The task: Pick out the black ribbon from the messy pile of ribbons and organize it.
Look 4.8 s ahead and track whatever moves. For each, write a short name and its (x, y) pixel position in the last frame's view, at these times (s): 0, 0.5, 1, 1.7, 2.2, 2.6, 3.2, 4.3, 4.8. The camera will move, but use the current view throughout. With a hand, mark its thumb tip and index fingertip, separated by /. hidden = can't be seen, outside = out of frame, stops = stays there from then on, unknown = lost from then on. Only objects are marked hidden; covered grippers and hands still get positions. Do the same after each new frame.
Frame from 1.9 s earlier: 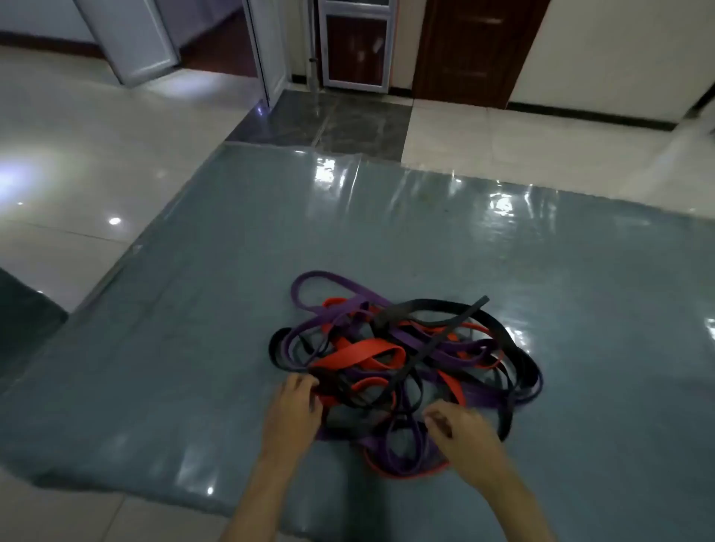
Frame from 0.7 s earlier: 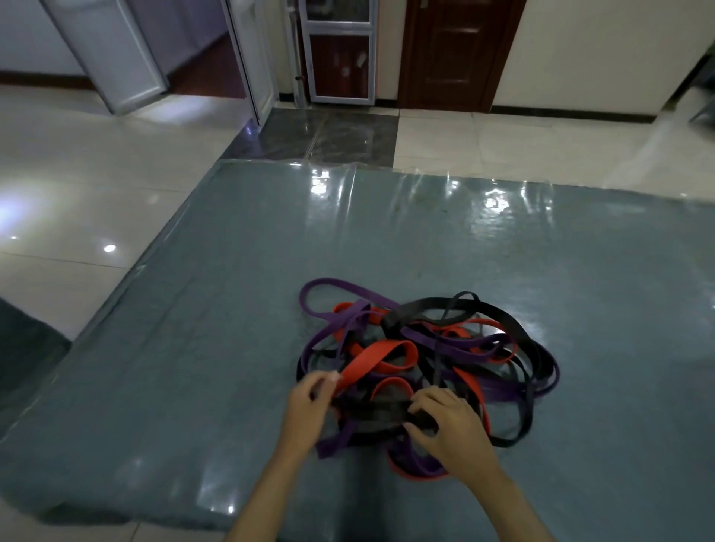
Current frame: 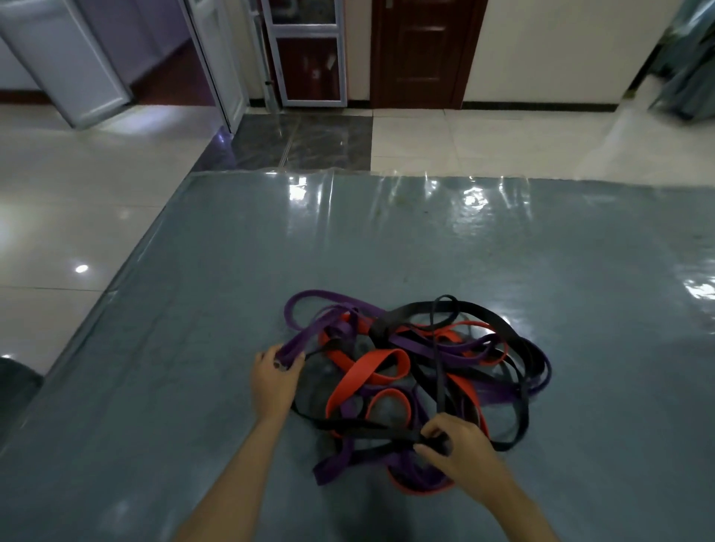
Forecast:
wide black ribbon: (419, 374) (414, 369) (413, 369) (415, 369) (404, 362) (405, 342) (419, 330) (392, 363) (376, 372)
purple ribbon: (346, 335) (381, 341) stops
red ribbon: (372, 369) (372, 369) (376, 364) (351, 352) (351, 352) (356, 350) (361, 372) (366, 396) (366, 396)
left hand: (302, 355)/(289, 351) (335, 350)/(330, 332) (372, 376)/(359, 349) (291, 420)/(285, 403) (297, 367)/(288, 337) (335, 365)/(334, 353) (321, 386)/(321, 375) (359, 383)/(353, 361) (273, 394)/(257, 370)
right hand: (415, 447)/(425, 441) (410, 424)/(419, 413) (405, 423)/(413, 414) (404, 438)/(412, 430) (356, 377)/(354, 369) (398, 349)/(396, 343) (426, 336)/(427, 328) (411, 397)/(400, 386) (426, 419)/(421, 409)

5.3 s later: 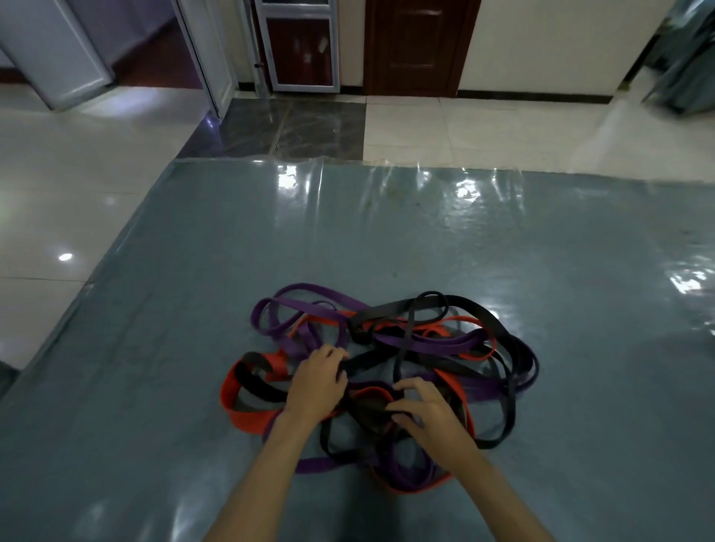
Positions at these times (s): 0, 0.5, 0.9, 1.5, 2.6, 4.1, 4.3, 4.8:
wide black ribbon: (380, 355) (371, 354) (372, 372) (377, 375) (401, 398) (378, 417) (375, 406) (347, 347)
left hand: (343, 370)/(345, 354) (355, 366)/(353, 353) (380, 406)/(362, 405) (343, 387)/(325, 388) (340, 413)/(346, 394) (317, 465)/(301, 448) (316, 457)/(305, 446) (365, 331)/(366, 319)
right hand: (394, 419)/(387, 410) (401, 406)/(407, 387) (375, 413)/(379, 379) (406, 423)/(404, 415) (469, 374)/(473, 348) (449, 358)/(453, 331) (451, 345)/(453, 319) (390, 349)/(386, 305)

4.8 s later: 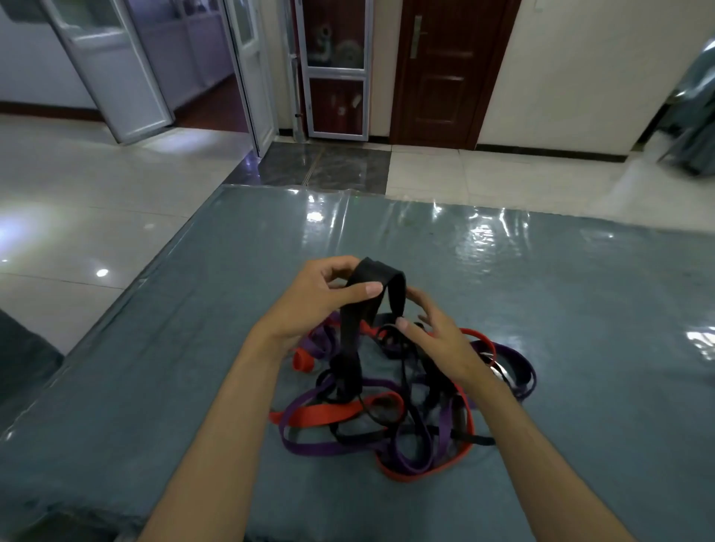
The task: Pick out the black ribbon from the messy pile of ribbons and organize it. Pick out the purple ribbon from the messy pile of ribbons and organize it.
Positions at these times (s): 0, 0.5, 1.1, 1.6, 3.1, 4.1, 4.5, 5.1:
wide black ribbon: (363, 307) (395, 285) (420, 284) (482, 290) (612, 400) (614, 406) stops
narrow black ribbon: (404, 386) (404, 386) (404, 386) (404, 386) (404, 386) (512, 354) (446, 370) (410, 385)
left hand: (378, 285)/(379, 278) (390, 253)/(393, 250) (429, 258)/(434, 245) (511, 250)/(488, 230) (618, 360)/(583, 336) (478, 420)/(473, 411) (389, 439)/(388, 424) (378, 479)/(373, 457)
right hand: (396, 316)/(396, 288) (431, 264)/(414, 262) (458, 216)/(432, 218) (498, 277)/(496, 253) (632, 386)/(620, 365) (537, 433)/(521, 415) (476, 447)/(460, 430) (466, 428)/(460, 409)

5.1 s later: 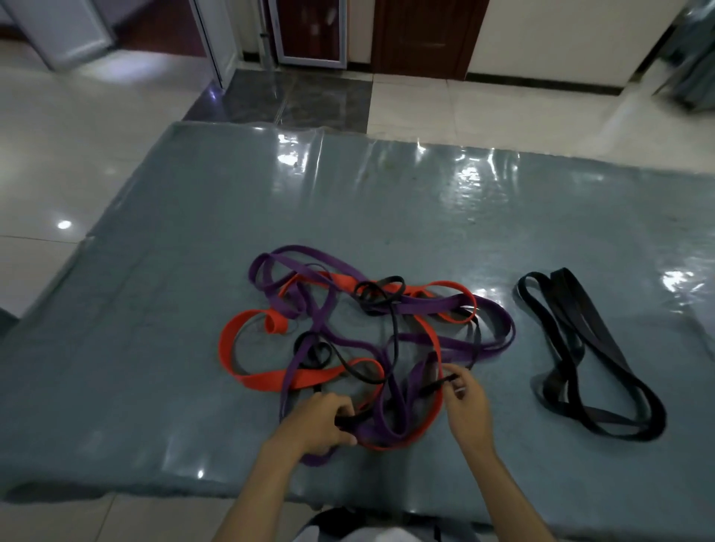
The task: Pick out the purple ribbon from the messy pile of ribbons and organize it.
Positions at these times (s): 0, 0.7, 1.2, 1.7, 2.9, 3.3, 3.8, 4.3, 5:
narrow black ribbon: (385, 358) (389, 360) (389, 360) (389, 360) (389, 360) (375, 354) (370, 341) (350, 304) (353, 306)
purple ribbon: (357, 346) (354, 349) (385, 333) (411, 313) (376, 342) (364, 348) (355, 345) stops
left hand: (356, 439)/(350, 417) (314, 384)/(299, 380) (351, 363)/(347, 353) (390, 370)/(379, 341) (340, 393)/(346, 360) (313, 368)/(305, 356) (312, 337)/(311, 332) (305, 256)/(299, 244) (287, 298)/(288, 292)
right hand: (445, 385)/(440, 368) (362, 426)/(357, 403) (435, 344)/(428, 348) (467, 305)/(461, 300) (390, 369)/(387, 364) (394, 395)/(363, 379) (406, 408)/(366, 369) (382, 367)/(376, 343) (383, 333)/(387, 313)

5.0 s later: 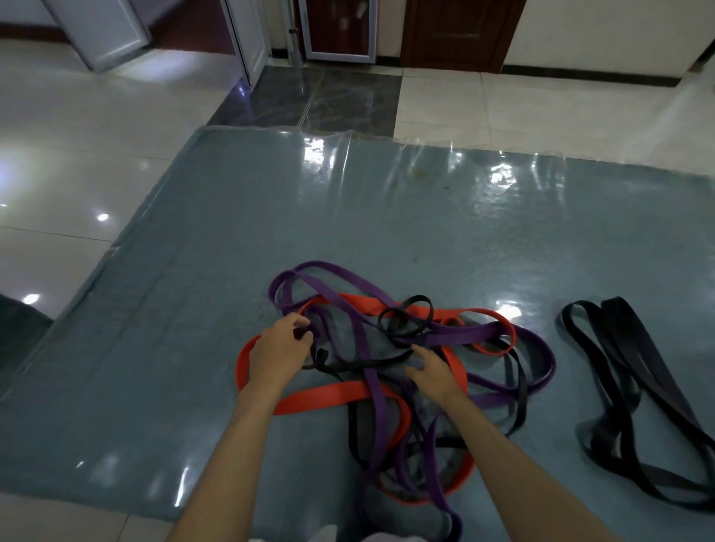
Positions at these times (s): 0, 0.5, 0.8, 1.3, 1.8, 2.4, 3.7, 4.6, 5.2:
narrow black ribbon: (380, 361) (374, 306) (389, 301) (380, 289) (377, 293) (354, 301) (345, 290) (411, 305) (384, 308)
left hand: (307, 330)/(308, 322) (377, 337)/(375, 318) (330, 311)/(325, 298) (268, 263)/(271, 274) (261, 264)/(260, 266) (225, 279)/(214, 305) (312, 280)/(313, 274) (409, 345)/(389, 283) (332, 233)/(337, 262)
right hand: (409, 367)/(414, 343) (387, 328)/(375, 301) (426, 331)/(425, 302) (407, 330)/(399, 316) (391, 342)/(394, 317) (408, 377)/(395, 372) (405, 349)/(402, 329) (444, 258)/(436, 265) (448, 321)/(437, 316)

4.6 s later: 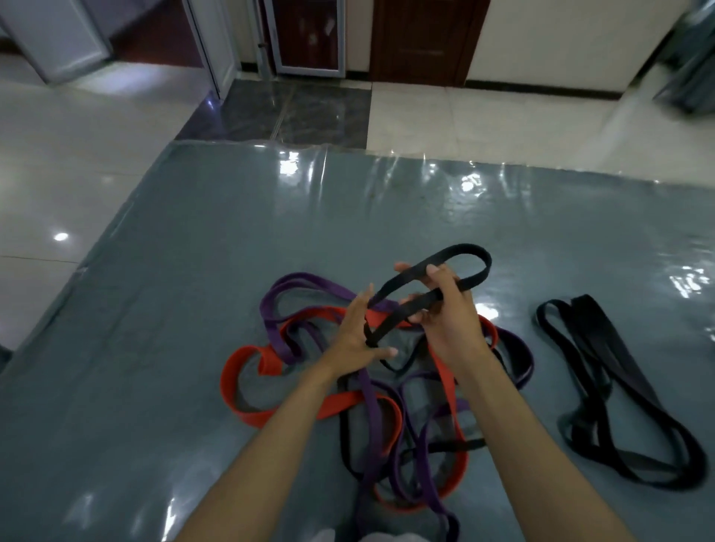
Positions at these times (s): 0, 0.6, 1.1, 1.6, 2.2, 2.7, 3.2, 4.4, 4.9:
narrow black ribbon: (402, 313) (377, 315) (321, 350) (340, 336) (347, 361) (363, 371) (365, 353) (365, 353) (371, 384)
purple ribbon: (371, 386) (371, 386) (371, 386) (384, 379) (397, 380) stops
red ribbon: (355, 398) (355, 398) (355, 398) (355, 398) (355, 398) (363, 387) (382, 373) (387, 384) (365, 400)
left hand: (397, 352)/(374, 293) (318, 246)/(324, 275) (283, 227)/(281, 242) (276, 256)/(275, 262) (308, 339)/(323, 335) (343, 363)/(358, 347) (410, 360)/(417, 348) (451, 380)/(458, 357) (351, 407)/(360, 406)
right hand: (428, 266)/(421, 273) (434, 326)/(423, 322) (467, 394)/(461, 396) (466, 408)/(480, 400) (461, 381)/(472, 368) (470, 343)/(475, 347) (499, 323)/(493, 326) (479, 380)/(475, 389) (473, 451)/(471, 442)

